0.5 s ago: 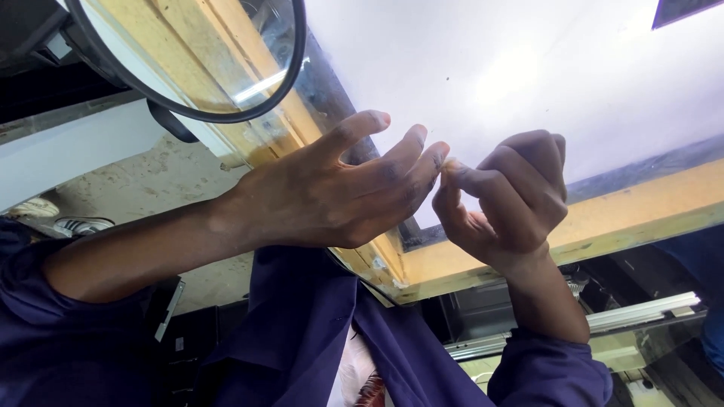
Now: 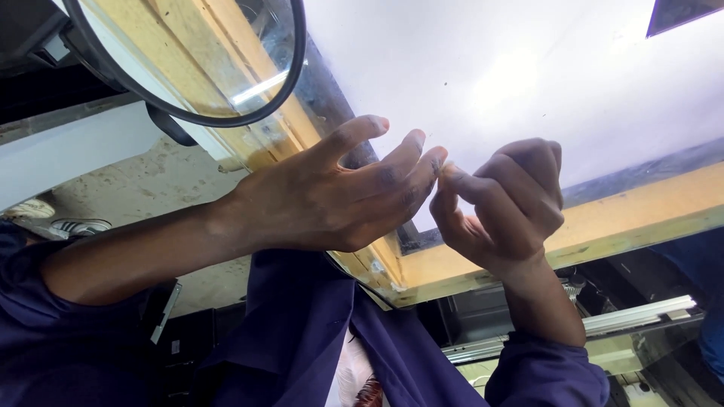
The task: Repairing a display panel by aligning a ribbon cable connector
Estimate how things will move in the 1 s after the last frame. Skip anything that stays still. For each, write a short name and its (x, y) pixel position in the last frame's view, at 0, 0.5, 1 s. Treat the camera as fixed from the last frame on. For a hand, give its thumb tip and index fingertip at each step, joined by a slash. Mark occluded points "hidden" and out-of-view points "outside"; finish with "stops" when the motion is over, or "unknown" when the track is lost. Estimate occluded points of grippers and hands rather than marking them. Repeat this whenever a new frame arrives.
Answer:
right hand: (454, 164)/(451, 186) (462, 168)/(461, 192) (465, 170)/(467, 202)

